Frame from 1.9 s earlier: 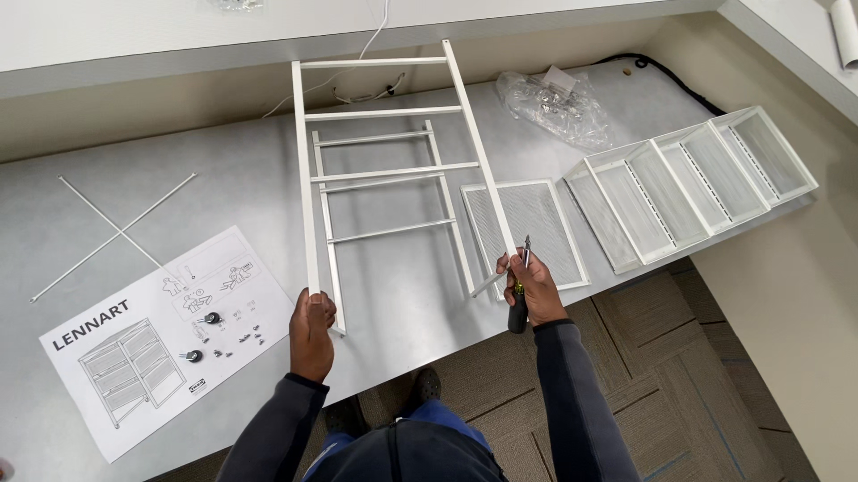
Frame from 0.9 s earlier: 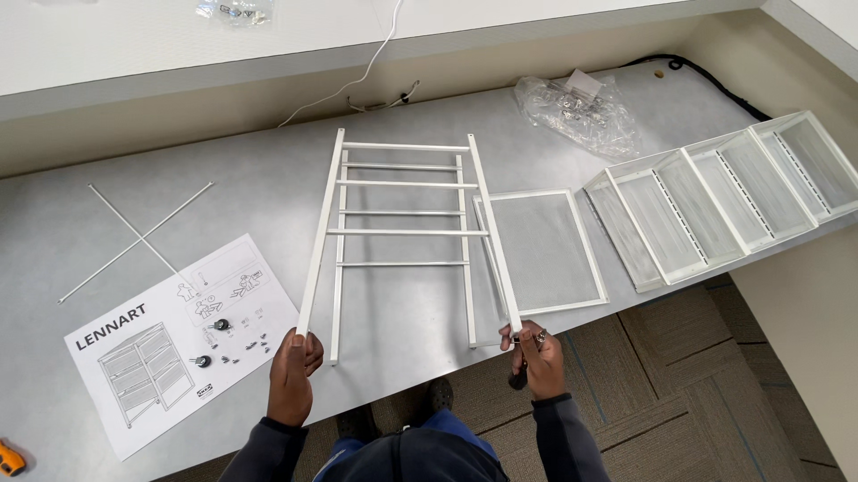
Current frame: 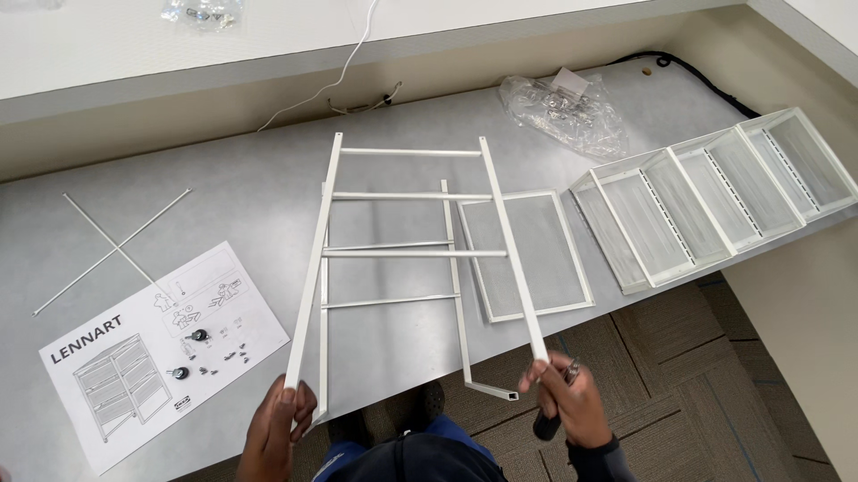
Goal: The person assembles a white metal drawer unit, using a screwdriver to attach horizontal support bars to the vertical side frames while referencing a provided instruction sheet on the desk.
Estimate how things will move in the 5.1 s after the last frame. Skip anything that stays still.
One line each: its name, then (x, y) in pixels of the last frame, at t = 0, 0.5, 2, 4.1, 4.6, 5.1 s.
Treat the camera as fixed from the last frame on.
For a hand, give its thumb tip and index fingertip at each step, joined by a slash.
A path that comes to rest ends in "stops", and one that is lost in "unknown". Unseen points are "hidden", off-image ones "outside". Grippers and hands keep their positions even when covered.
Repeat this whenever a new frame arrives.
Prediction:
black and yellow screwdriver: (556, 399) (661, 281) (612, 62) (495, 137) (574, 373) (584, 350)
white ladder-like side frame: (413, 249) (506, 192) (636, 112) (562, 133) stops
short white support bar: (314, 422) (314, 422) hidden hidden hidden (345, 402)
white-framed flat mesh panel: (526, 256) (526, 256) (526, 256) (526, 256) (536, 283) (549, 279)
left hand: (292, 386)/(301, 412) (389, 283)/(387, 300) (527, 204)/(505, 182) unknown
right hand: (538, 365)/(531, 383) (640, 229)/(628, 265) (596, 60)/(616, 82) (490, 143)/(491, 150) (561, 345)/(572, 360) (584, 336)/(584, 340)

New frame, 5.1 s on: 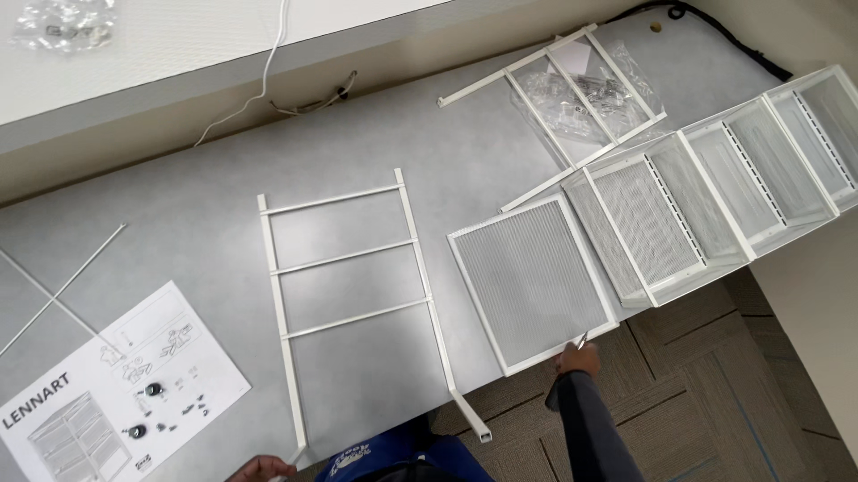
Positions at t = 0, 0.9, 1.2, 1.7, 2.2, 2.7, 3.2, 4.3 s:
black and yellow screwdriver: (572, 359) (464, 457) (424, 452) outside outside (464, 450) outside outside
white ladder-like side frame: (355, 315) (363, 300) (368, 288) (364, 290) (331, 298) (322, 279) (327, 270) (310, 258)
short white support bar: (291, 465) (295, 467) (307, 444) (330, 459) (383, 473) (433, 425) (467, 411) (459, 402)
short white support bar: (472, 416) (487, 357) (493, 341) (519, 343) (472, 380) (456, 345) (461, 341) (449, 349)
left hand: outside/(288, 472) outside/(312, 455) (321, 441)/(330, 432) (328, 454)/(331, 441) (322, 477)/(314, 457) (374, 461)/(361, 446) (398, 457)/(407, 425) (366, 437)/(368, 425)
right hand: (572, 344)/(572, 347) (449, 432)/(448, 435) (406, 454)/(410, 454) outside outside/(379, 481) (487, 407)/(468, 413) outside outside

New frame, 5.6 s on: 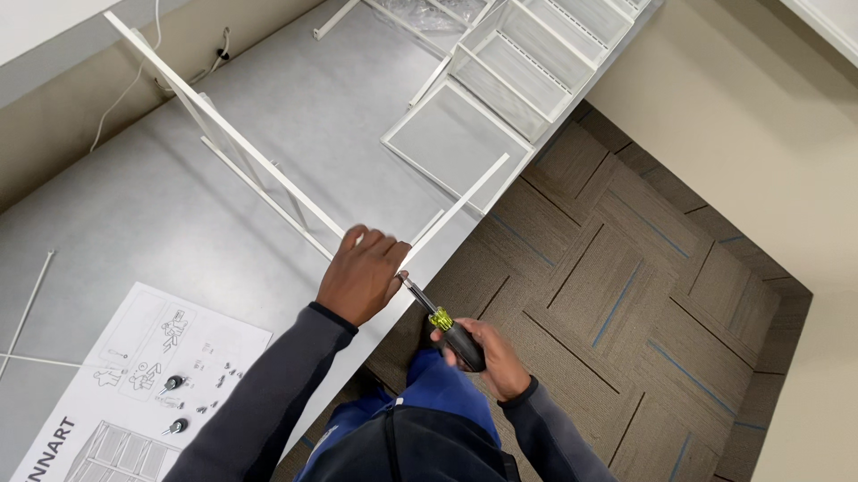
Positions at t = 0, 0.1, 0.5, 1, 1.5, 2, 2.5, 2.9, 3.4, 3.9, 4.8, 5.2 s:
black and yellow screwdriver: (442, 321) (443, 322) (437, 316) (437, 298) (442, 292) (441, 289) (441, 286) stops
white ladder-like side frame: (268, 185) (272, 181) (288, 191) (299, 189) (300, 186) (299, 183) (298, 179) (298, 180) (298, 177) (293, 171) stops
short white support bar: (456, 209) (452, 215) (448, 205) (444, 196) (443, 189) (445, 182) (444, 179) (443, 182) (442, 180) stops
short white support bar: (424, 230) (422, 238) (424, 240) (432, 237) (436, 232) (435, 223) (435, 219) (435, 220) (435, 215) stops
left hand: (401, 276)/(398, 262) (391, 278)/(400, 246) (410, 282)/(397, 246) (406, 262)/(393, 237) (406, 254)/(392, 232) (412, 251)/(396, 228) (411, 249)/(394, 227) (411, 248)/(395, 228) (411, 247)/(396, 228) (406, 239)/(395, 227) (394, 241)/(397, 226) (398, 242)/(397, 226)
right hand: (466, 320)/(437, 334) (460, 324)/(435, 342) (453, 320)/(431, 345) (447, 312)/(440, 314) (463, 282)/(448, 306) (461, 288)/(435, 311) (461, 286)/(444, 315) (455, 297)/(450, 293) (458, 289)/(449, 301) (458, 295)/(454, 290) (464, 284)/(440, 292) (463, 287)/(441, 296)

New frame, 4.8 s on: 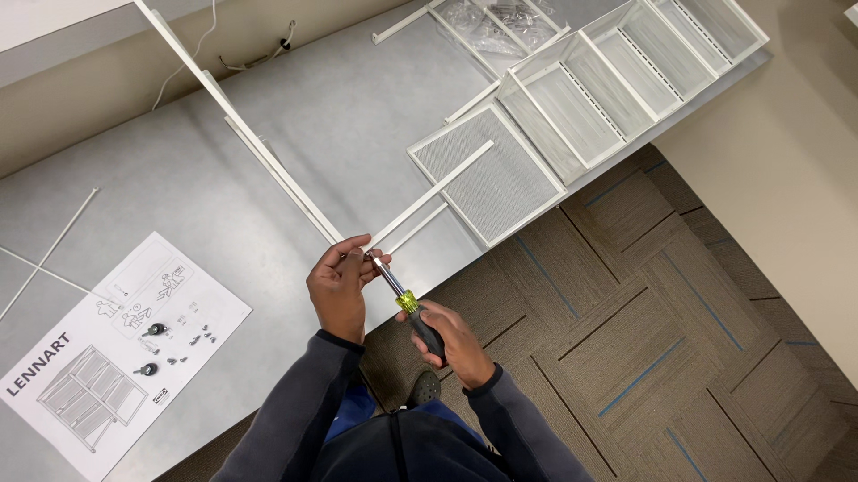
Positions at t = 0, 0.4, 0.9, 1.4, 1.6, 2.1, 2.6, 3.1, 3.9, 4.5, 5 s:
black and yellow screwdriver: (408, 304) (407, 307) (404, 307) (400, 309) (400, 307) (400, 308) (402, 310) (403, 309) (408, 266) (379, 267) (384, 266)
white ladder-like side frame: (272, 163) (271, 163) (270, 164) (268, 164) (266, 163) (264, 162) (265, 159) (263, 156) (260, 155) (272, 186) (273, 181)
short white support bar: (426, 195) (426, 198) (423, 200) (422, 203) (421, 202) (421, 203) (423, 202) (424, 201) (434, 204) (415, 215) (415, 214)
short white support bar: (413, 232) (410, 234) (411, 234) (410, 236) (409, 235) (409, 238) (409, 237) (409, 237) (431, 220) (378, 254) (376, 251)
left hand: (359, 253)/(367, 239) (364, 255)/(368, 239) (370, 254)/(367, 240) (368, 255)/(364, 242) (368, 256)/(363, 243) (367, 257)/(363, 244) (369, 254)/(364, 243) (371, 255)/(366, 243) (374, 258)/(370, 243) (340, 299)/(336, 266) (209, 337)/(198, 325)
right hand: (422, 314)/(400, 315) (421, 316)/(399, 320) (415, 317)/(408, 314) (403, 323)/(409, 316) (414, 318)/(405, 327) (415, 312)/(414, 315) (406, 318)/(408, 315) (412, 314)/(403, 327) (386, 264)/(386, 245) (359, 272)/(362, 250) (367, 265)/(370, 253)

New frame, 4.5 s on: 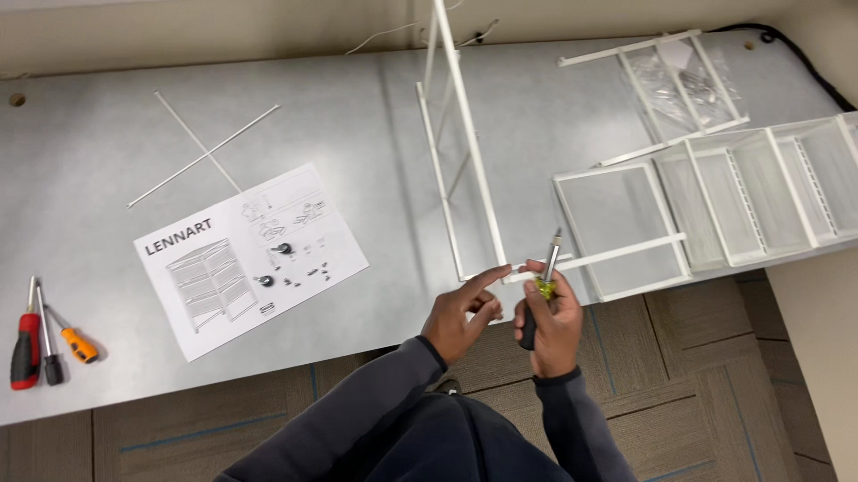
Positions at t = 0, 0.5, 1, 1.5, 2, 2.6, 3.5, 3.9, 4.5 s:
black and yellow screwdriver: (544, 288) (550, 290) (553, 286) (596, 300) (478, 360) (446, 352) (491, 346) (557, 288) (503, 261)
short white support bar: (602, 256) (597, 249) (597, 241) (634, 257) (470, 291) (404, 285) (388, 264) (394, 260) (394, 260)
left hand: (492, 301)/(503, 270) (315, 273)/(309, 258) (512, 221)/(506, 208) (518, 217)/(512, 211) (448, 300)/(446, 303) (410, 291)/(414, 292) (411, 272)/(405, 269) (450, 280)/(444, 279) (470, 255)/(457, 255)
right hand: (526, 286)/(529, 265) (535, 282)/(537, 271) (535, 272)/(540, 270) (581, 288)/(590, 287) (467, 362)/(466, 363) (427, 355)/(428, 346) (477, 344)/(480, 341) (541, 274)/(534, 282) (487, 263)/(490, 261)

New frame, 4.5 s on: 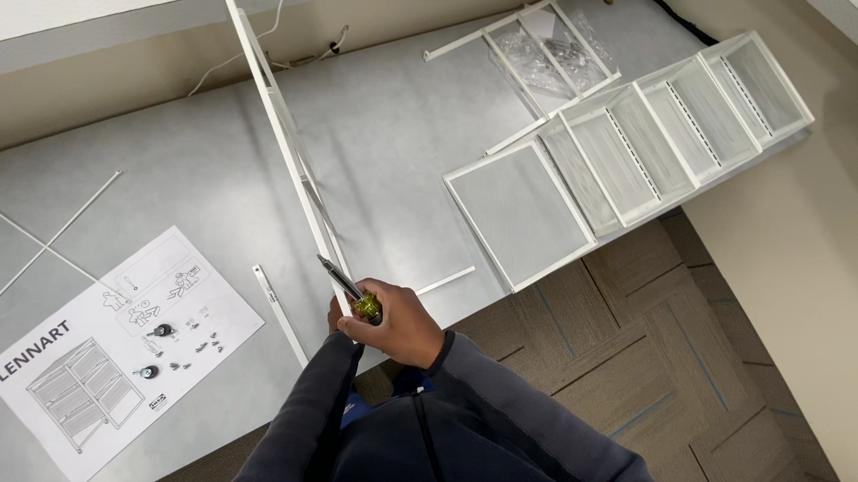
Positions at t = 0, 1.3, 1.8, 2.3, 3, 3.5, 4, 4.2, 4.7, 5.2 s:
black and yellow screwdriver: (363, 307) (490, 263) (527, 285) (538, 293) (539, 275) (522, 359) stops
white ladder-like side frame: (315, 208) (288, 248) (362, 247) (390, 245) (394, 247) (404, 239) (410, 238) (411, 238) (408, 240) (401, 242)
short white support bar: (432, 287) (453, 268) (504, 278) (521, 283) (508, 263) (486, 233) (481, 221) (481, 221) (481, 235) (480, 241)
left hand: (370, 282)/(360, 284) (241, 290)/(248, 286) (324, 305)/(309, 296) (346, 310)/(323, 297) (504, 305)/(513, 297) (519, 284)/(531, 304) (518, 276)/(525, 302) (519, 276)/(524, 302) (518, 283)/(519, 310) (517, 285)/(516, 315)
right hand: (342, 316)/(351, 310) (468, 257)/(476, 260) (509, 275)/(521, 281) (526, 279)/(534, 288) (529, 263)/(538, 278) (522, 365)/(523, 353) (534, 355)/(521, 349) (536, 354)/(517, 356) (535, 349)/(513, 370) (542, 363)/(512, 359)

